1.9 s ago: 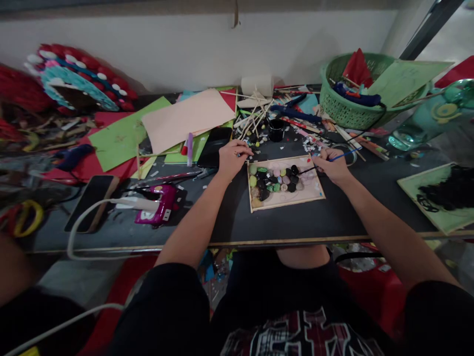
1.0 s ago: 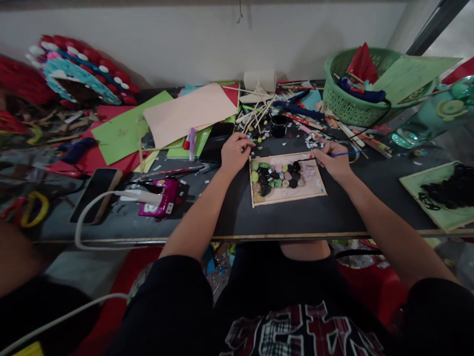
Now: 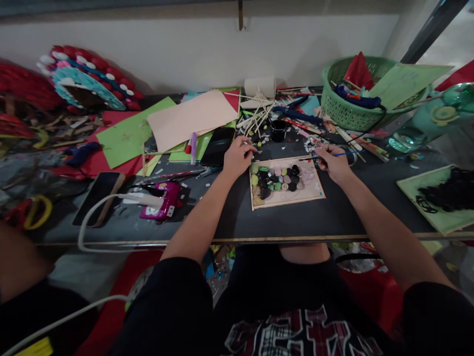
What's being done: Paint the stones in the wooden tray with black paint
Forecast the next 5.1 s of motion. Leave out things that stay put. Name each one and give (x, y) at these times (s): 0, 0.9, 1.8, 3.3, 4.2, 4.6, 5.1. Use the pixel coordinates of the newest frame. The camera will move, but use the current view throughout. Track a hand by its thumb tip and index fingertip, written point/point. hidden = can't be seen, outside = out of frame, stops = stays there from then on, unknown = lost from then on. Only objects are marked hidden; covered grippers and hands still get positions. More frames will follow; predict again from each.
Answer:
right hand: (313, 148)/(324, 156) (307, 152)/(324, 161) (306, 161)/(319, 166) (305, 160)/(321, 165) (309, 156)/(321, 162) (309, 161)/(321, 165) (307, 159)/(325, 163)

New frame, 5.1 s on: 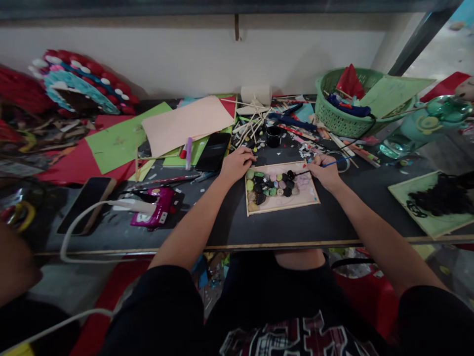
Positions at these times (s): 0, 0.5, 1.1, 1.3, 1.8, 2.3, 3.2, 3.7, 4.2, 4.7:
blue-handled paintbrush: (316, 168) (320, 171) (317, 168) (315, 167) (316, 165) (314, 166) (317, 163) (312, 165) (312, 166) (331, 200)

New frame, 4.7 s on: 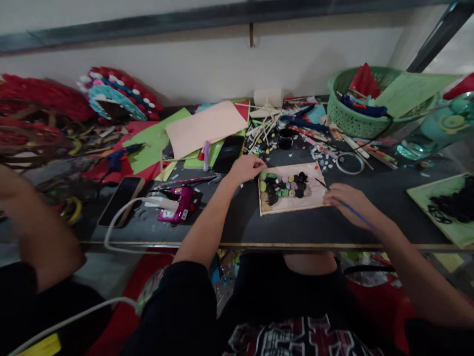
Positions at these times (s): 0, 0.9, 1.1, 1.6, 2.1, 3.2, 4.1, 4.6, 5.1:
blue-handled paintbrush: (344, 203) (344, 188) (348, 186) (347, 171) (339, 160) (337, 181) (339, 212) (321, 194) (330, 165)
wooden tray of stones: (293, 189) (293, 183) (294, 183) (299, 182) (303, 182) (302, 186) (299, 186) (289, 175) (287, 168)
small cup of black paint: (285, 139) (285, 139) (285, 139) (285, 139) (285, 139) (285, 139) (287, 136) (265, 150) (264, 157)
left hand: (264, 166)/(265, 168) (268, 171)/(262, 178) (269, 173)/(263, 177) (276, 179)/(270, 181) (279, 183)/(273, 188) (272, 170)/(273, 167) (290, 147)/(280, 136) (267, 159)/(261, 140) (269, 164)/(260, 145)
right hand: (329, 197)/(325, 205) (336, 183)/(333, 186) (335, 178)/(335, 183) (335, 170)/(334, 174) (331, 162)/(332, 168) (327, 172)/(327, 180) (312, 223)/(327, 212) (300, 201)/(312, 182) (337, 149)/(317, 153)

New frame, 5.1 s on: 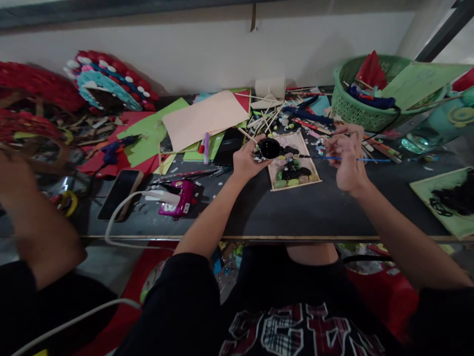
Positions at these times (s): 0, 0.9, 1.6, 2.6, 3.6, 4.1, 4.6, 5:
blue-handled paintbrush: (337, 158) (308, 141) (327, 156) (331, 157) (347, 132) (388, 109) (360, 117) (332, 121)
small cup of black paint: (267, 150) (272, 151) (234, 138) (233, 139) (233, 139) (233, 139) (258, 135) (285, 131)
left hand: (272, 157)/(263, 137) (273, 159)/(268, 140) (246, 143)/(230, 142) (272, 153)/(269, 158) unknown
right hand: (346, 141)/(323, 146) (305, 122)/(294, 142) (352, 137)/(328, 155) (352, 138)/(327, 154) (329, 121)/(338, 136) (370, 103)/(381, 114) (346, 115)/(344, 119) (329, 114)/(332, 122)

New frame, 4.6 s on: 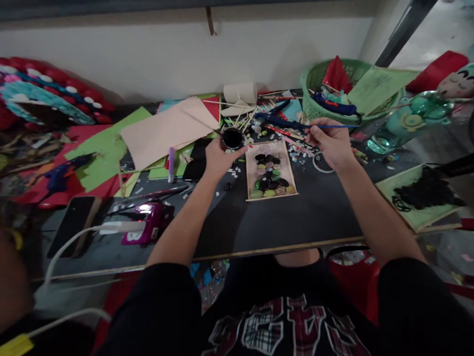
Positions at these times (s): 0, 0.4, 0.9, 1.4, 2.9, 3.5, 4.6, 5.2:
blue-handled paintbrush: (323, 127) (296, 133) (269, 137) (285, 118) (293, 143) (293, 148) (288, 150) (293, 147)
small cup of black paint: (225, 149) (250, 145) (249, 153) (239, 148) (233, 148) stops
right hand: (308, 127)/(310, 128) (290, 127)/(297, 132) (253, 148)/(255, 146) (263, 123)/(270, 130) (281, 143)/(286, 149) (279, 148)/(284, 155) (277, 148)/(284, 155) (281, 144)/(287, 153)

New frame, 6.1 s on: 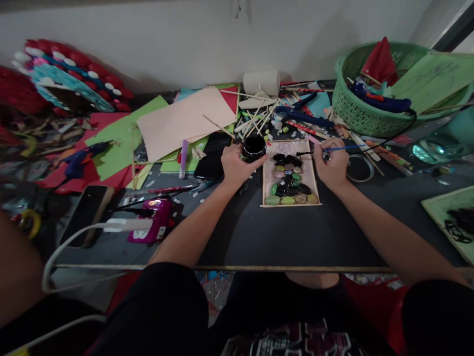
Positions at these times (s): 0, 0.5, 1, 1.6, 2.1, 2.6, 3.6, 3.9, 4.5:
blue-handled paintbrush: (325, 150) (324, 152) (320, 151) (317, 148) (311, 143) (295, 127) (300, 134) (302, 136) (309, 136)
left hand: (269, 156)/(246, 158) (271, 158)/(246, 159) (271, 158)/(255, 141) (270, 158)/(255, 138) (269, 155)/(253, 135) (267, 153)/(251, 134) (272, 158)/(255, 136) (273, 158)/(259, 137) (274, 160)/(259, 140)
right hand: (311, 148)/(315, 156) (309, 150)/(314, 156) (309, 147)/(312, 156) (306, 145)/(311, 156) (300, 139)/(305, 148) (286, 129)/(297, 130) (290, 134)/(297, 137) (288, 141)/(298, 142) (296, 143)/(302, 146)

